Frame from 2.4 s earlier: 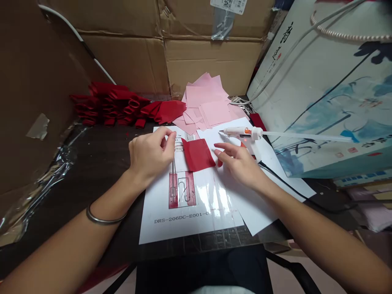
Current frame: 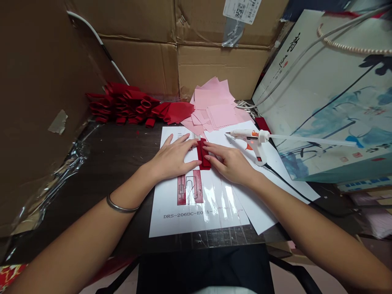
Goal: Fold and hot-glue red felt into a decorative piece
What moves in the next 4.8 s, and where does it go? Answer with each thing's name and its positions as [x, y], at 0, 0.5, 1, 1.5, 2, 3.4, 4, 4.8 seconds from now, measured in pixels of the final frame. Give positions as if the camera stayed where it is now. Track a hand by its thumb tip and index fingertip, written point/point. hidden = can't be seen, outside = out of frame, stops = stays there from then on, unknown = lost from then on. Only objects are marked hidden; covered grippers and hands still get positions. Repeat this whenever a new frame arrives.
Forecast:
red felt piece: [203, 154] [203, 154] [203, 155] [203, 155] [203, 155] [209, 161] stops
left hand: [201, 162]/[200, 146] [199, 160]/[199, 146] [198, 158]/[201, 147] [199, 159]/[204, 146] [193, 156]/[203, 150] [208, 150]/[206, 144] [214, 150]/[215, 151] [213, 149]/[212, 150]
right hand: [209, 157]/[200, 147] [206, 159]/[198, 150] [205, 160]/[198, 151] [205, 160]/[198, 152] [213, 168]/[201, 156] [223, 158]/[216, 150] [210, 159]/[212, 158] [210, 160]/[212, 160]

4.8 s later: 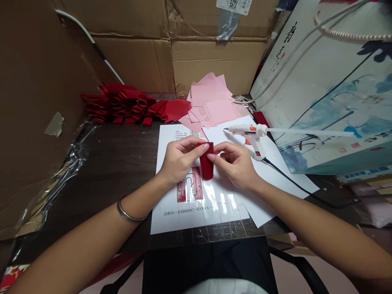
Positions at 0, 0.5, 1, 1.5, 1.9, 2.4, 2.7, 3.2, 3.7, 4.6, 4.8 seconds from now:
red felt piece: [207, 161] [206, 161] [205, 159] [205, 159] [205, 166] [206, 154] [205, 150] [205, 147] [207, 148] [209, 144] [210, 143]
left hand: [210, 146]/[209, 147] [211, 146]/[211, 145] [207, 144]/[207, 146] [208, 143]/[209, 146] [215, 152]/[210, 159] [213, 153]/[211, 153] [212, 152]/[207, 149] [208, 150]/[202, 146] [207, 147]/[200, 145] [204, 140]/[202, 141] [202, 139]/[203, 141]
right hand: [208, 156]/[209, 157] [210, 155]/[209, 156] [209, 155]/[209, 154] [209, 153]/[209, 155] [213, 150]/[214, 153] [216, 146]/[214, 151] [215, 147]/[215, 155] [217, 143]/[213, 145] [214, 145]/[211, 147] [221, 139]/[218, 139] [222, 139]/[218, 141]

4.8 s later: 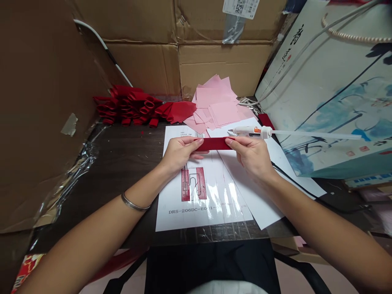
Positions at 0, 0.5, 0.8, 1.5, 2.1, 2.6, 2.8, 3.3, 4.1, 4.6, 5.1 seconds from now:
red felt piece: [214, 144] [215, 139] [211, 138] [215, 135] [209, 144] [216, 148] [213, 145] [211, 142] [212, 145] [213, 143] [214, 142]
white hot glue gun: [255, 132] [255, 132] [255, 132] [255, 132] [255, 132] [255, 133] [256, 132] [254, 133] [245, 142] [234, 154] [233, 158]
left hand: [207, 140]/[207, 142] [205, 137]/[203, 139] [196, 128]/[202, 137] [202, 136]/[202, 134] [204, 138]/[201, 135] [207, 140]/[204, 139] [206, 138]/[203, 137] [208, 143]/[207, 139] [211, 146]/[212, 142] stops
right hand: [226, 139]/[222, 141] [228, 136]/[226, 136] [226, 138]/[227, 139] [229, 138]/[231, 134] [247, 144]/[249, 136] [253, 142]/[260, 134] [248, 135]/[249, 143] [247, 140]/[246, 150] [238, 150]/[242, 156] [235, 160]/[229, 154] [240, 162]/[231, 155]

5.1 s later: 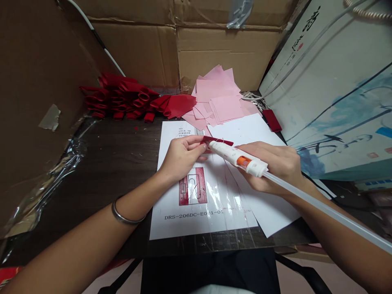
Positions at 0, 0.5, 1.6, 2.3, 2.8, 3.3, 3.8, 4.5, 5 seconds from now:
red felt piece: [216, 140] [217, 141] [218, 145] [217, 141] [213, 138] [220, 145] [223, 147] [221, 146] [213, 136]
white hot glue gun: [240, 160] [242, 158] hidden [261, 125] stops
left hand: [211, 144]/[213, 140] [211, 145]/[213, 140] [210, 138]/[210, 139] [206, 134]/[208, 138] [202, 133]/[203, 137] [211, 139]/[209, 139] [211, 139]/[210, 140] [208, 138]/[209, 140] [195, 129]/[196, 132]

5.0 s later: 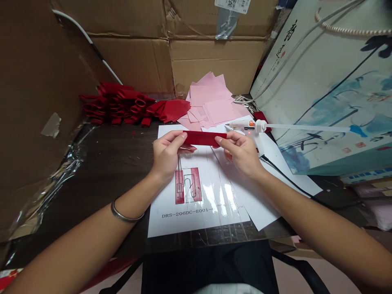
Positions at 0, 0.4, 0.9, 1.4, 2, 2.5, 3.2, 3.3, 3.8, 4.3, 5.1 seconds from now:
red felt piece: [205, 139] [204, 144] [200, 152] [199, 149] [204, 150] [204, 150] [209, 153] [209, 154] [209, 154] [209, 154] [206, 148]
left hand: [188, 133]/[189, 135] [202, 143]/[197, 140] [203, 158]/[207, 147] [199, 155]/[206, 145] [211, 159]/[212, 144] [214, 159]/[214, 145] [212, 164]/[220, 147] [211, 163]/[220, 147] [211, 162]/[219, 149] [211, 162]/[217, 150] [214, 161]/[209, 160]
right hand: [215, 139]/[220, 145] [214, 145]/[216, 145] [206, 156]/[204, 151] [237, 157]/[236, 160] [213, 152]/[209, 157] [217, 153]/[213, 158] [219, 152]/[215, 155] [219, 153]/[215, 155] [220, 152]/[216, 155] [218, 153]/[215, 156] [215, 156]/[215, 158]

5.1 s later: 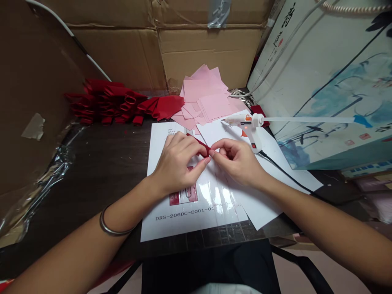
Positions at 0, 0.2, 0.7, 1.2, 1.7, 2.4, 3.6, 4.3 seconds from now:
red felt piece: [200, 145] [205, 141] [213, 140] [213, 141] [213, 142] [204, 150] [196, 152] [194, 155]
white hot glue gun: [246, 123] [246, 123] [246, 123] [246, 123] [246, 123] [246, 123] [250, 147] [230, 151]
left hand: [208, 158]/[204, 158] [206, 156]/[203, 157] [204, 155]/[203, 158] [204, 152]/[205, 156] [202, 152]/[202, 155] [204, 160]/[211, 143] [200, 158]/[205, 145] [193, 151]/[196, 153]
right hand: [210, 153]/[210, 156] [209, 153]/[209, 156] [213, 155]/[211, 155] [208, 157]/[209, 157] [213, 156]/[212, 157] [212, 152]/[212, 155] [244, 153]/[263, 175] [229, 157]/[245, 167]

